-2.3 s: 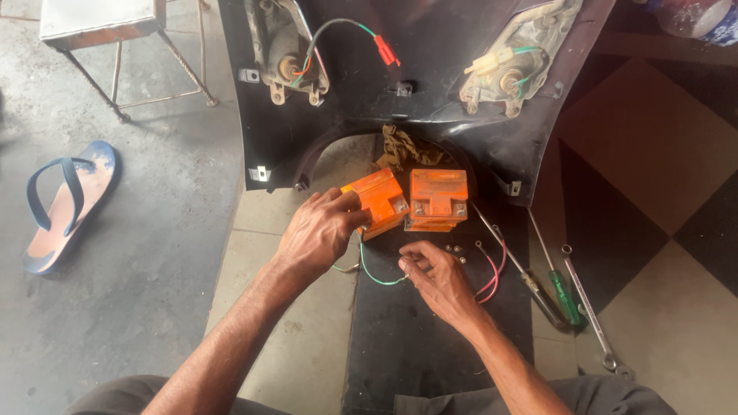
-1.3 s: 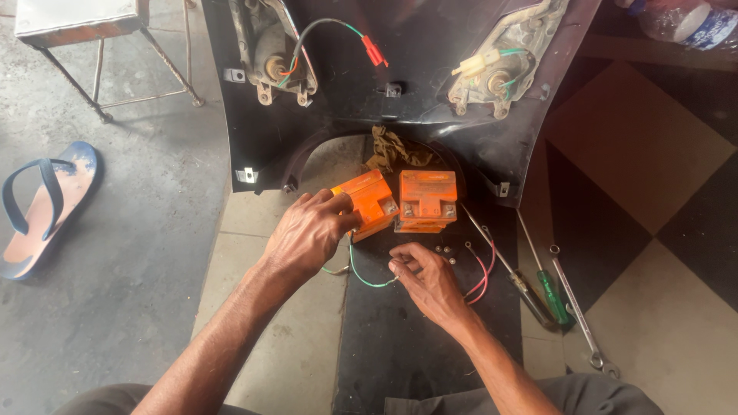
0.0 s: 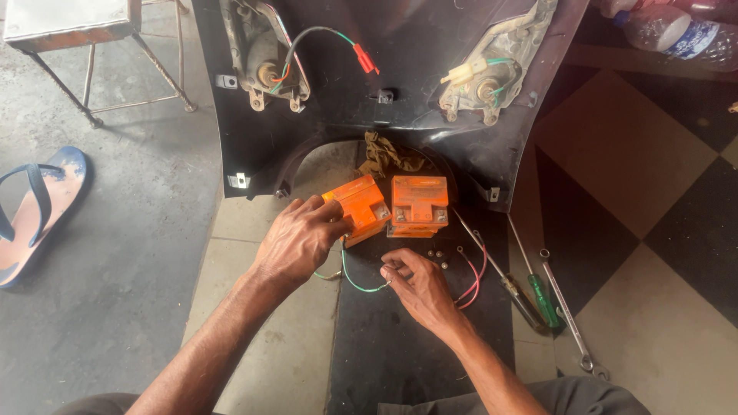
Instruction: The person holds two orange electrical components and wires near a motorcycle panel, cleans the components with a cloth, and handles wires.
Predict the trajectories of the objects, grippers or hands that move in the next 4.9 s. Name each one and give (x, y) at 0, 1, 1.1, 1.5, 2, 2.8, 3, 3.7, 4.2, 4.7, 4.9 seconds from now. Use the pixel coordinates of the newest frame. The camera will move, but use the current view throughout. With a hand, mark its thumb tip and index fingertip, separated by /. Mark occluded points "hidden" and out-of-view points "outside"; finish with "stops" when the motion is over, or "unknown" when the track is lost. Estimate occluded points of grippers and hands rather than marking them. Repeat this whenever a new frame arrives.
orange battery with yellow corner: (357, 210) (353, 207) (351, 203) (352, 211) (349, 203) (340, 203) (342, 204) (345, 203) (346, 201) (342, 205) (342, 206)
orange battery with dirty top: (419, 204) (419, 204) (419, 204) (414, 199) (406, 196) (410, 190) stops
green wire with silver tip: (352, 284) (343, 275) (343, 275) (343, 275) (343, 275) (343, 275) (343, 275) (343, 275) (343, 275) (304, 265) (302, 266)
green wire with brass tip: (323, 277) (323, 277) (323, 277) (323, 277) (323, 277) (323, 277) (323, 277) (323, 277) (323, 277) (303, 262) (302, 263)
left hand: (334, 235)/(346, 229) (350, 222)/(329, 190) (354, 236)/(318, 179) (345, 231)/(322, 175) (346, 222)/(321, 170) (339, 205)/(331, 224) (342, 208)/(335, 223) (336, 228)/(332, 221) (340, 225)/(319, 157) (334, 223)/(325, 161) (331, 224)/(326, 160)
right hand: (383, 269)/(385, 259) (397, 250)/(403, 231) (405, 232)/(421, 199) (416, 222)/(418, 170) (390, 232)/(404, 195) (394, 315)/(401, 301) (390, 320)/(395, 304) stops

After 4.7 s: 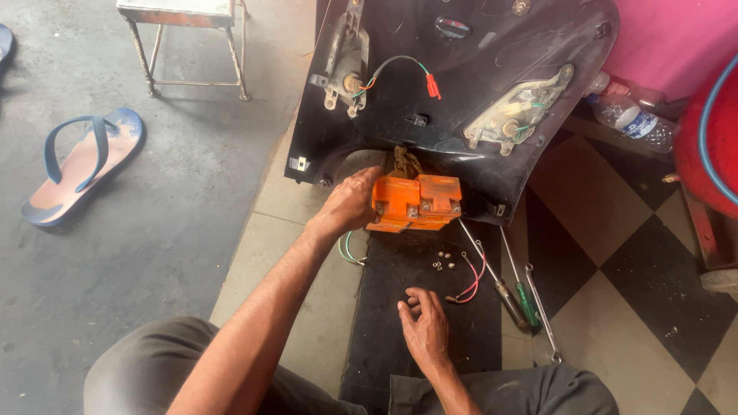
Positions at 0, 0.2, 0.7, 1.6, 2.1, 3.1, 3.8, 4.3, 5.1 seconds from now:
green wire with silver tip: (348, 248) (347, 249) (351, 243) (361, 251) (361, 251) (366, 253) stops
red wire with brass sleeve: (482, 272) (482, 272) (482, 272) (482, 272) (483, 273) (417, 290) (482, 273) (493, 262) (492, 253)
red wire with ring terminal: (476, 278) (476, 278) (476, 278) (476, 278) (477, 275) (415, 282) (481, 260) (485, 238) (485, 238)
left hand: (377, 218)/(379, 169) (375, 218)/(379, 169) (378, 218)/(380, 170) (381, 227)/(381, 179) (381, 229)/(379, 180) (354, 201)/(359, 166) (340, 227)/(341, 217) (346, 235)/(342, 221) (342, 234)/(341, 222)
right hand: (400, 306)/(408, 292) (399, 305)/(407, 292) (401, 306)/(408, 293) (403, 302)/(410, 291) (473, 278)/(486, 278) (415, 290)/(416, 296) (477, 275)/(480, 273) (488, 261)/(490, 262) (490, 253)/(490, 255)

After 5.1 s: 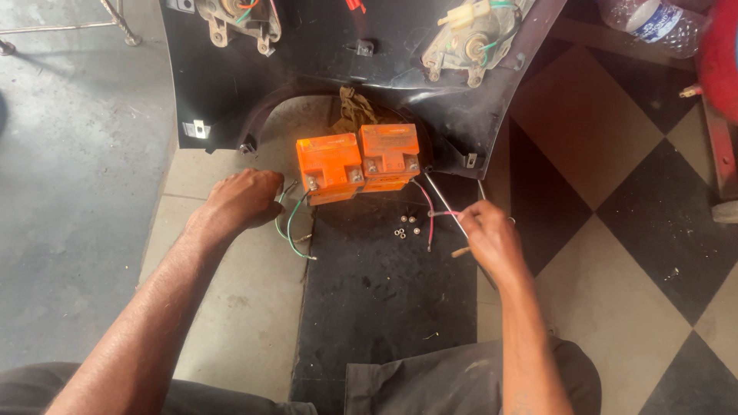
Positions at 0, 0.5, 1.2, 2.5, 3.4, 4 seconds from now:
red wire with brass sleeve: (458, 219) (434, 197) (380, 222) (337, 227) (453, 205) (451, 222)
left hand: (275, 207)/(274, 193) (271, 167)/(272, 150) (363, 197)/(366, 191) (347, 170)/(348, 189) (355, 154)/(342, 151) (358, 171)/(352, 175)
right hand: (464, 213)/(464, 215) (445, 199)/(439, 209) (382, 252)/(364, 240) (336, 276)/(331, 265) (453, 246)/(449, 251) (453, 258)/(456, 264)

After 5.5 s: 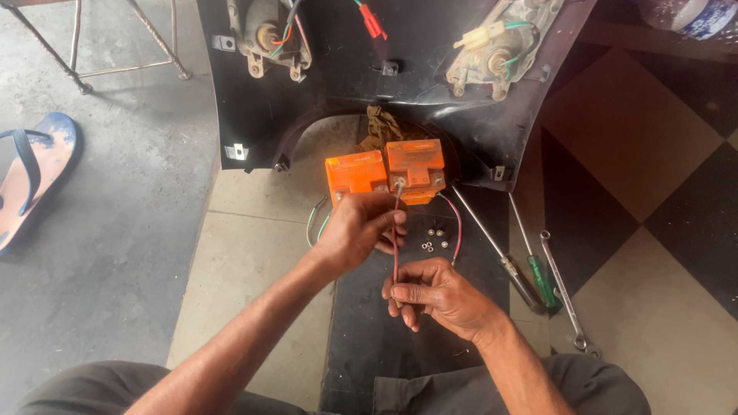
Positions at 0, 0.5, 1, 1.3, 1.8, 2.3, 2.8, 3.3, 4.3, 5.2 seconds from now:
red wire with brass sleeve: (395, 236) (442, 236) (496, 249) (479, 249) (476, 240) stops
red wire with ring terminal: (459, 224) (459, 224) (459, 224) (459, 224) (468, 223) (481, 223) (407, 238) (381, 230) (389, 229) (383, 224)
left hand: (402, 211)/(408, 215) (405, 212)/(408, 208) (412, 228)/(405, 226) (411, 231)/(405, 231) (412, 236)/(404, 230) (416, 234)/(411, 231) (400, 189)/(413, 201) (382, 184)/(392, 204) (377, 194)/(389, 211) (373, 184)/(386, 201)
right hand: (395, 288)/(389, 297) (435, 281)/(430, 284) (490, 278)/(497, 284) (480, 280)/(492, 282) (454, 251)/(472, 258) (487, 253)/(490, 258) (414, 276)/(404, 259) (387, 268)/(387, 257) (387, 265)/(391, 263) (389, 265)/(379, 263)

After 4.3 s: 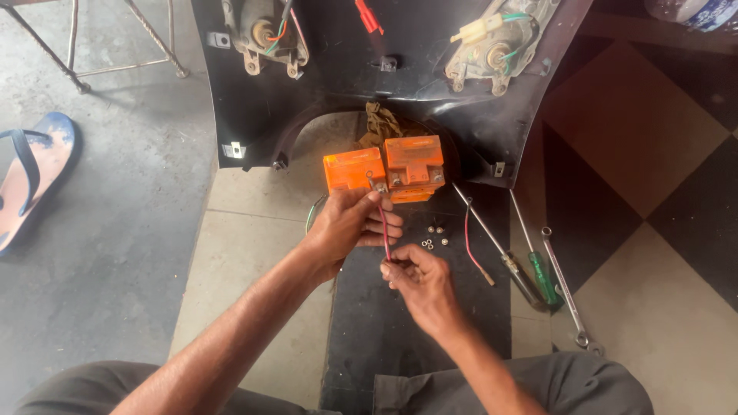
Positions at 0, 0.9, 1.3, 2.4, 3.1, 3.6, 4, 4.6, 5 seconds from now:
red wire with ring terminal: (384, 227) (376, 223) (368, 257) (455, 236) (466, 233) (464, 233) (457, 232) (453, 219) (450, 216)
left hand: (374, 191)/(387, 208) (370, 181)/(384, 198) (386, 208)/(384, 234) (398, 214)/(400, 221) (400, 216)/(400, 224) (399, 220)/(397, 226) (385, 209)/(386, 211) (330, 148)/(333, 147) (337, 128)/(388, 155)
right hand: (386, 263)/(390, 261) (388, 263)/(378, 260) (374, 289)/(365, 287) (452, 277)/(451, 275) (477, 267)/(487, 262) (475, 266)/(484, 261) (466, 258)/(480, 251) (455, 234)/(462, 230) (450, 234)/(456, 230)

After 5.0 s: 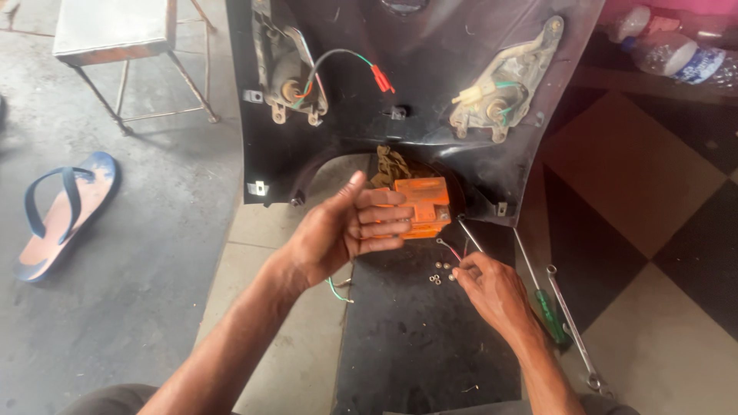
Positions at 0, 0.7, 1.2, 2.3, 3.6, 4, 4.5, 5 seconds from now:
orange battery with yellow corner: (368, 213) (368, 213) (368, 213) (357, 209) (348, 209) (364, 215) (359, 209) (357, 211)
red wire with ring terminal: (455, 255) (453, 249) (439, 244) (380, 276) stops
brown cloth rag: (390, 165) (390, 165) (390, 165) (394, 160) (433, 232) (391, 204) (362, 206) (363, 201)
left hand: (355, 174)/(399, 198) (392, 322)/(408, 310) (369, 318)/(381, 295) (332, 232)/(317, 182) (370, 237)/(364, 213) (356, 245)/(333, 191) (354, 235)/(332, 188) (359, 236)/(335, 190)
right hand: (456, 271)/(462, 267) (450, 273)/(455, 265) (446, 271)/(451, 262) (399, 164)/(403, 141) (432, 227)/(438, 207) (383, 208)/(393, 180) (373, 206)/(362, 194) (371, 208)/(367, 195)

